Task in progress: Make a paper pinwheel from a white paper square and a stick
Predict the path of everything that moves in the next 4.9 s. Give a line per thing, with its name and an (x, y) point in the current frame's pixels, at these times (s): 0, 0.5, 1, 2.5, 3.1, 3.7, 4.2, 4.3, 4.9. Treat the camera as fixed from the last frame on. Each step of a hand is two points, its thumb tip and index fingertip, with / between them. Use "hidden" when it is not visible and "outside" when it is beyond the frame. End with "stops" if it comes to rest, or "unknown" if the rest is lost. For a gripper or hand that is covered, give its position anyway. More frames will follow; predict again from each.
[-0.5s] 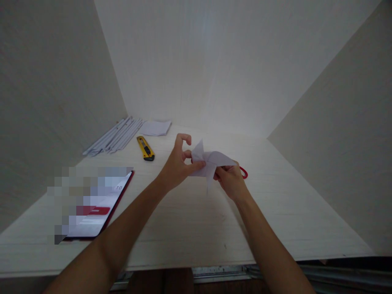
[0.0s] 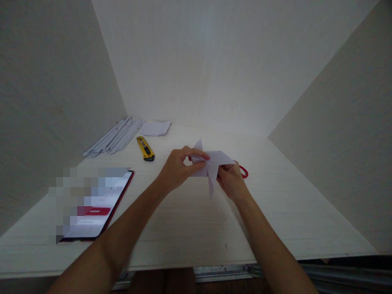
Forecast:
white paper pinwheel head: (210, 162) (211, 163) (211, 164) (210, 163) (210, 164) (211, 165) (210, 163) (207, 158) (203, 156)
left hand: (204, 163)/(208, 157) (205, 163)/(209, 158) (205, 164)/(209, 159) (204, 163)/(207, 157) (203, 163)/(207, 158) (204, 164)/(208, 159) (204, 162)/(207, 156) (201, 159)/(205, 153) (200, 158)/(198, 152)
right hand: (211, 167)/(211, 168) (210, 168)/(212, 169) (209, 164)/(210, 167) (208, 167)/(206, 161) (205, 168)/(204, 170) (206, 166)/(207, 169) (207, 164)/(207, 169) (213, 159)/(212, 165) (222, 154)/(217, 154)

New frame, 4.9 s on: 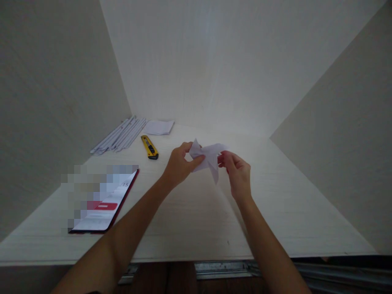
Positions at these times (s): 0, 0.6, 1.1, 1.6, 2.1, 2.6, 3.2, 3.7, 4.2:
white paper pinwheel head: (207, 155) (209, 160) (209, 161) (207, 171) (205, 173) (202, 160) stops
left hand: (203, 157)/(202, 151) (209, 161)/(207, 159) (207, 164)/(204, 152) (203, 174)/(203, 172) (204, 177)/(201, 179) (198, 160)/(197, 163) (200, 159)/(198, 161) (203, 161)/(202, 161) (202, 160)/(202, 161)
right hand: (225, 153)/(220, 153) (210, 162)/(208, 162) (209, 163)/(208, 167) (205, 175)/(204, 177) (206, 175)/(206, 178) (223, 155)/(215, 150) (204, 164)/(205, 165) (204, 165)/(204, 170) (205, 163)/(212, 157)

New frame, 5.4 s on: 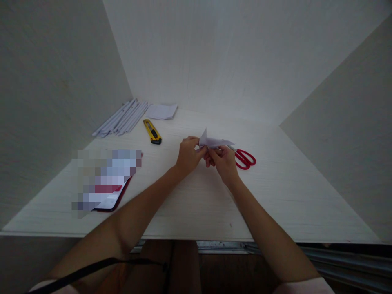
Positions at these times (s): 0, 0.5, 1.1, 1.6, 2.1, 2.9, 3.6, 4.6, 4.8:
right hand: (207, 148)/(211, 153) (208, 148)/(210, 155) (208, 149)/(209, 158) (208, 151)/(208, 159) (209, 153)/(209, 160) (209, 153)/(207, 157) (208, 154)/(208, 157) (208, 148)/(214, 144) (208, 147)/(214, 143)

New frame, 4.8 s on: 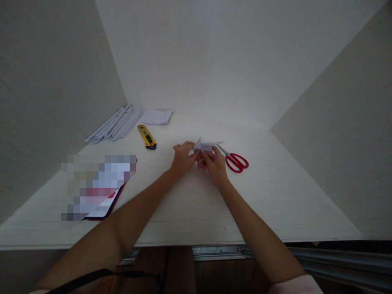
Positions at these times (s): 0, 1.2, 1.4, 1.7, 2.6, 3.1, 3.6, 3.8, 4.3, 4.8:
white paper pinwheel head: (205, 147) (201, 143) (200, 141) (198, 143) (188, 138) (181, 138) (186, 141) (186, 142) (188, 140) (229, 137)
left hand: (200, 150)/(199, 152) (191, 133)/(194, 144) (191, 132)/(191, 146) (190, 134)/(192, 142) (184, 122)/(187, 127) (111, 122)/(115, 124) unknown
right hand: (202, 151)/(208, 148) (209, 149)/(209, 157) (207, 149)/(207, 156) (203, 152)/(205, 159) (193, 134)/(191, 136) (187, 135)/(186, 138) (191, 139)/(191, 141) (190, 139)/(189, 142) (193, 137)/(191, 140) (218, 131)/(211, 135)

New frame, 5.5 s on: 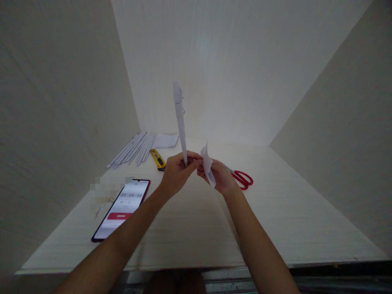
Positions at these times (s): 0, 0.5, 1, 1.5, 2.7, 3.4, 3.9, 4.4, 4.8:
white paper pinwheel head: (208, 165) (196, 160) (196, 162) (217, 155) (241, 144) stops
rolled white paper stick: (181, 127) (164, 137) (166, 138) (187, 136) (211, 159) (210, 158) (213, 158) (214, 160) (214, 163)
left hand: (202, 161)/(201, 160) (193, 161)/(194, 157) (195, 162)/(196, 158) (185, 155)/(190, 153) (205, 177)/(202, 174) (202, 175)/(205, 171) (203, 175)/(206, 173) (204, 176)/(207, 174) (206, 178)/(209, 176)
right hand: (205, 162)/(201, 163) (210, 157)/(208, 155) (203, 163)/(200, 161) (218, 154)/(215, 150) (245, 146)/(243, 145) (246, 146)/(243, 145) (245, 146)/(243, 145) (244, 146)/(242, 145) (241, 147)/(240, 145)

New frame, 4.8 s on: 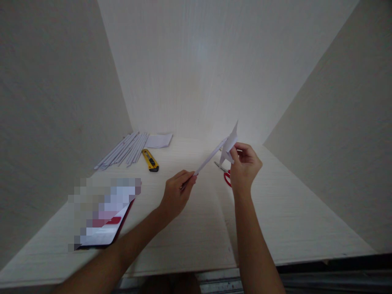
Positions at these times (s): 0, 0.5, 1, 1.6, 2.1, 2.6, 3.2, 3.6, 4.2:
white paper pinwheel head: (228, 145) (221, 148) (221, 149) (218, 144) (182, 121) (208, 124) (200, 155) (197, 167) (196, 166)
rolled white paper stick: (205, 163) (203, 164) (204, 170) (198, 176) (185, 160) (205, 165) (200, 176) (198, 184) (198, 189)
left hand: (196, 179)/(200, 177) (197, 177)/(200, 179) (200, 179)/(204, 183) (199, 179)/(204, 184) (187, 162)/(192, 161) (207, 170)/(212, 170) (202, 182)/(202, 181) (199, 190)/(199, 188) (194, 186)/(196, 187)
right hand: (231, 146)/(231, 145) (228, 146)/(225, 142) (227, 148)/(224, 144) (237, 147)/(236, 139) (199, 171)/(194, 174) (204, 186)/(202, 187) (202, 193)/(202, 195) (204, 201)/(202, 200) (199, 203)/(205, 198)

